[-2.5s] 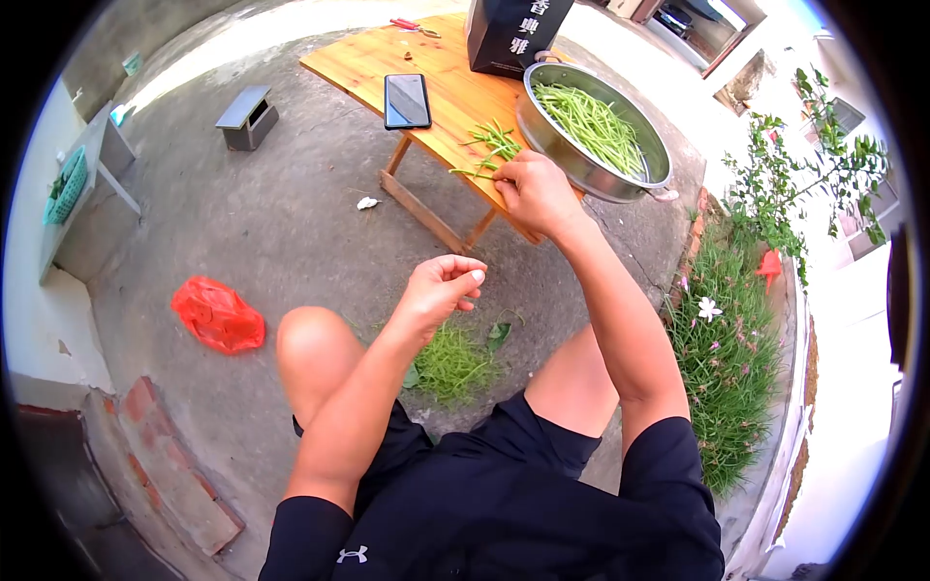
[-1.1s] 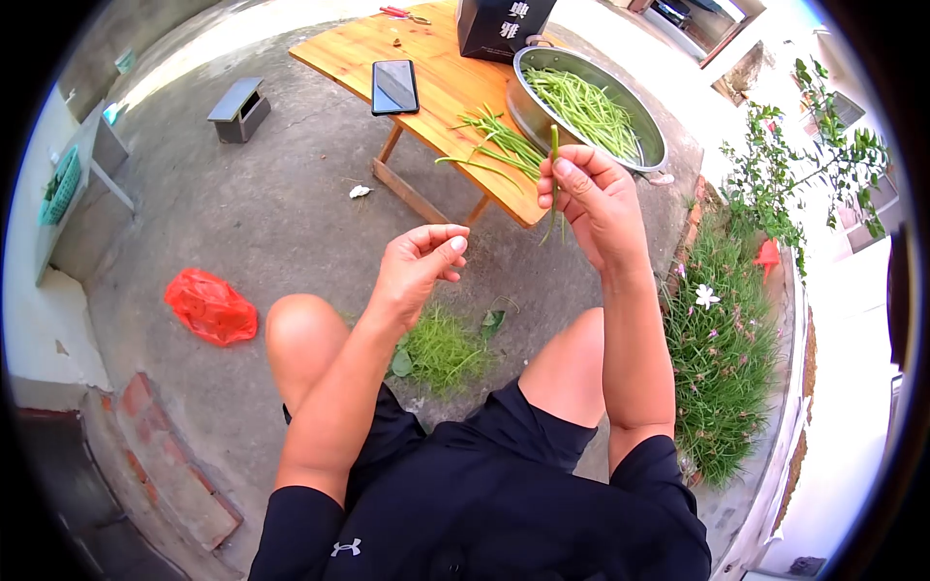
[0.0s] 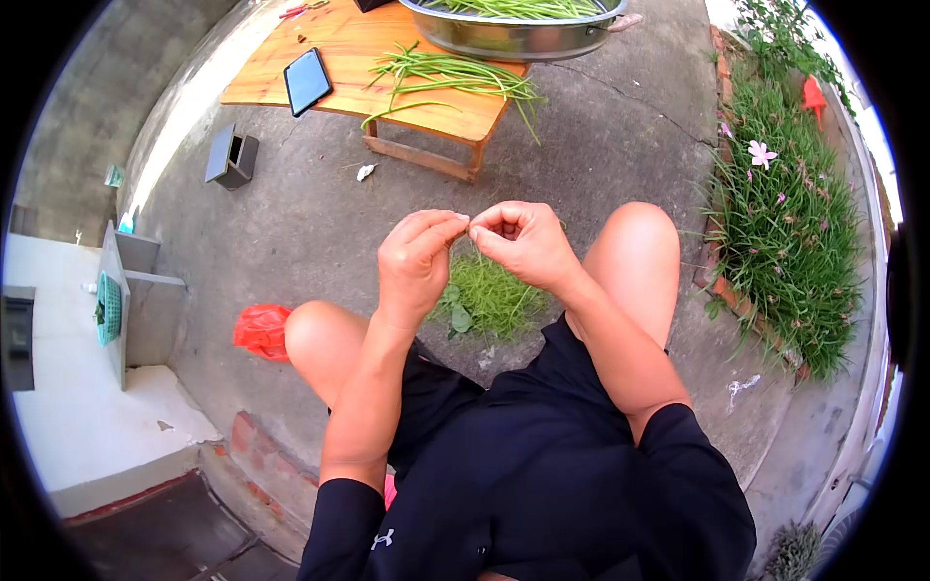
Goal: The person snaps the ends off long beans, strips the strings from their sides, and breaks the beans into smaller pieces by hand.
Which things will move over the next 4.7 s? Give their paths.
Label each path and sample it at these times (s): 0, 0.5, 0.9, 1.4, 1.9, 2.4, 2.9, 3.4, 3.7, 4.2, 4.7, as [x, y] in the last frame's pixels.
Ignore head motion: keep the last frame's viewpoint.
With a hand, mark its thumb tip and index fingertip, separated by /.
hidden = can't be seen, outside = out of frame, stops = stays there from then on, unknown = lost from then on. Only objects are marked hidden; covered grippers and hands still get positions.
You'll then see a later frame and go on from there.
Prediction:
green long bean: [471, 227] [473, 237] [473, 231] [446, 221] [408, 210] [413, 219] [455, 231] [470, 227] [472, 228] [469, 235] [445, 226]
left hand: [447, 230]/[460, 220] [455, 231]/[466, 221] [461, 229]/[465, 217] [423, 209]/[426, 198] [369, 197]/[371, 188] [381, 201]/[384, 189] [451, 224]/[453, 213] [458, 231]/[461, 221] [459, 231]/[465, 220] [455, 221]/[457, 205] [415, 206]/[411, 190]
right hand: [474, 232]/[472, 232] [475, 232]/[476, 231] [483, 229]/[483, 230] [480, 232]/[481, 232] [496, 237]/[498, 239] [496, 237]/[500, 244] [479, 225]/[475, 218] [477, 226]/[476, 224] [478, 229]/[479, 229] [479, 227]/[481, 225] [497, 216]/[498, 215]

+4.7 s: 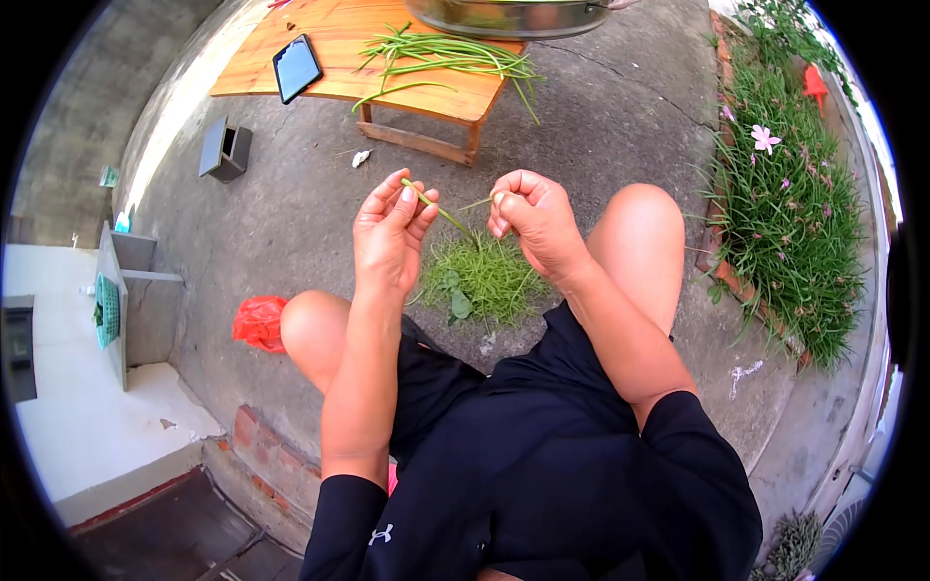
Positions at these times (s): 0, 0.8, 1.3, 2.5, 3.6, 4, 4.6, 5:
green long bean: [442, 211] [408, 198] [462, 208] [474, 211] [468, 218] [448, 212] [434, 225] [447, 212]
left hand: [410, 191]/[406, 175] [404, 192]/[404, 174] [455, 211]/[459, 193] [461, 212]/[465, 196] [452, 205]/[458, 203] [425, 192]/[432, 192] [395, 187]/[403, 186] [440, 202]/[445, 189]
right hand: [496, 199]/[497, 198] [556, 162]/[553, 170] [484, 207]/[476, 199] [481, 207]/[480, 212] [473, 214]/[474, 216] [488, 202]/[486, 204] [581, 145]/[574, 154] [479, 208]/[482, 202]

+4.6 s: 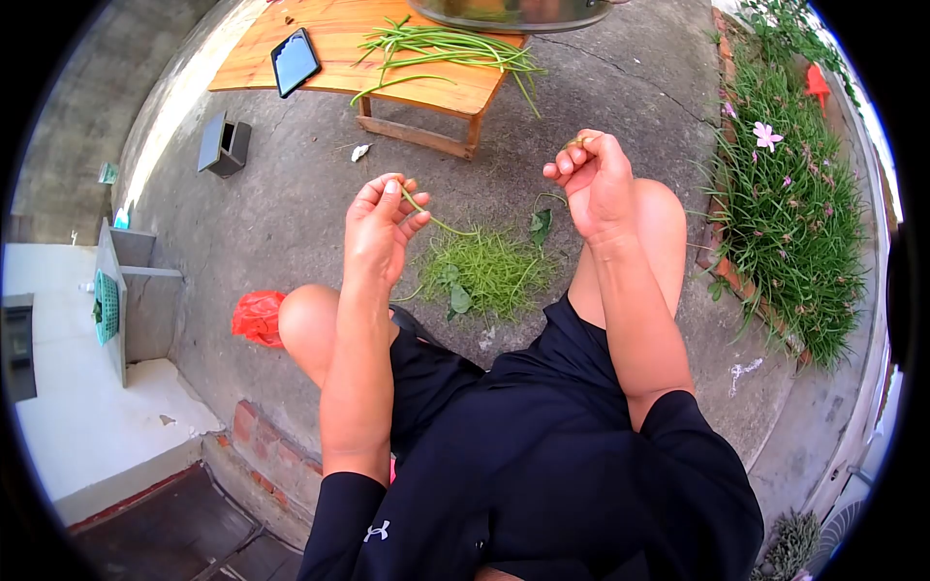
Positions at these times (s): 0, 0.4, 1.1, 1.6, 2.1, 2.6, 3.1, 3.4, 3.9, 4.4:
green long bean: [433, 219] [447, 205] [475, 218] [470, 223] [471, 226] [456, 207] [434, 208] [412, 204] [427, 200] [430, 190]
left hand: [394, 181]/[402, 180] [439, 196]/[444, 182] [463, 215]/[464, 202] [463, 210]/[465, 199] [460, 208]/[460, 200] [433, 191]/[436, 187] [389, 181]/[390, 179] [364, 181]/[366, 178] [386, 179]/[390, 172] [424, 188]/[429, 181]
right hand: [582, 139]/[576, 148] [479, 201]/[482, 196] [476, 207]/[475, 205] [476, 207]/[476, 211] [471, 210]/[474, 212] [475, 210]/[478, 215] [509, 185]/[512, 196] [554, 151]/[555, 166] [453, 229]/[448, 234] [459, 222]/[455, 215]

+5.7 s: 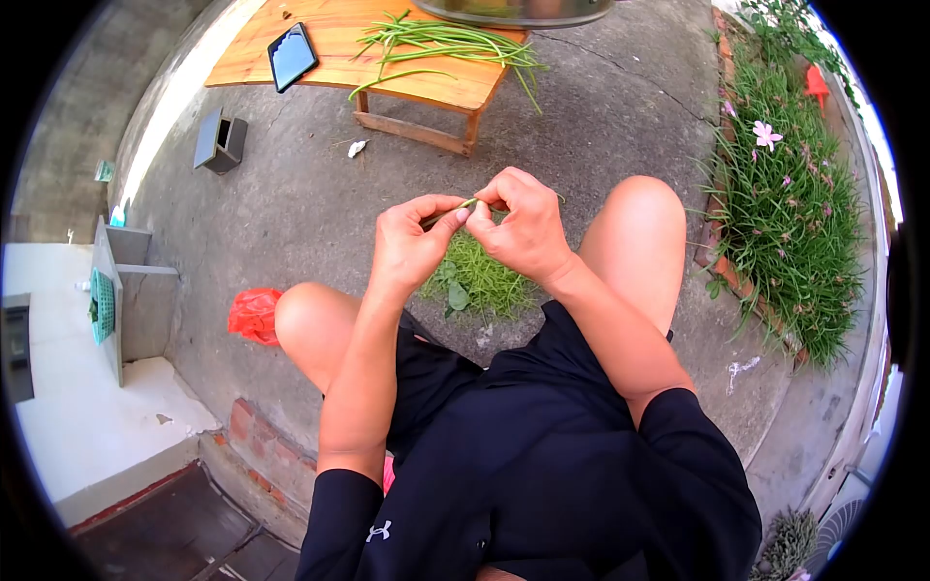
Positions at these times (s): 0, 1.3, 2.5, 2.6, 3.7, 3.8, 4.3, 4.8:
green long bean: [453, 211] [433, 200] [480, 190] [479, 190] [469, 195] stops
left hand: [463, 215]/[462, 205] [428, 192]/[434, 183] [449, 208]/[472, 189] [448, 207]/[471, 188] [459, 201]/[463, 183] [458, 200]/[464, 181] [453, 200]/[460, 182] [461, 201]/[465, 183]
right hand: [484, 203]/[488, 199] [479, 266]/[480, 264] [492, 186]/[485, 190] [492, 186]/[484, 190] [484, 191]/[482, 196] [479, 194]/[477, 199] [488, 190]/[481, 176] [482, 200]/[490, 199]

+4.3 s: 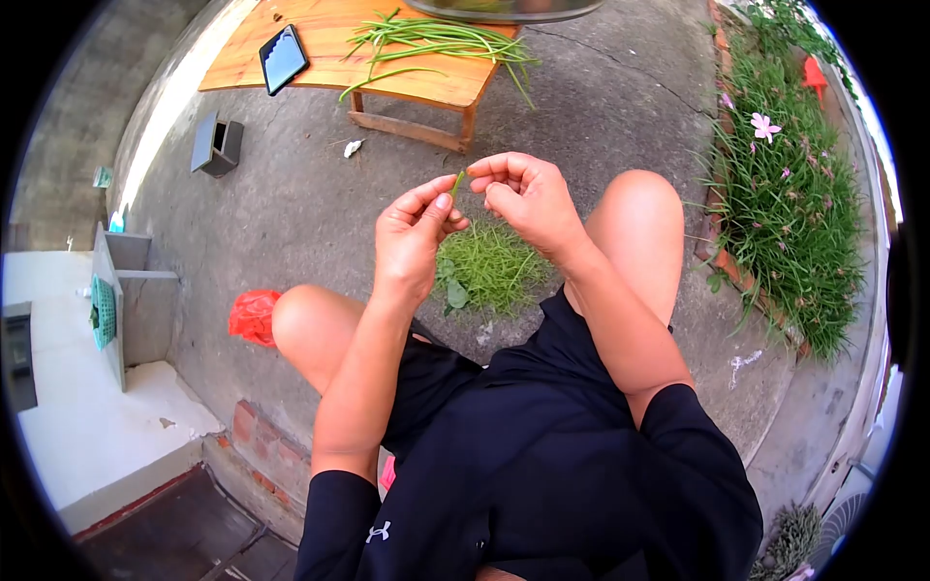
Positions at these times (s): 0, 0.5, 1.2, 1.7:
green long bean: [455, 189] [461, 192] [460, 195] [443, 212]
left hand: [446, 198]/[453, 180] [455, 199]/[458, 181] [451, 200]/[462, 187] [457, 215]/[457, 202]
right hand: [482, 187]/[474, 174] [475, 198]/[483, 197] [486, 189]/[474, 176] [488, 213]/[485, 206]

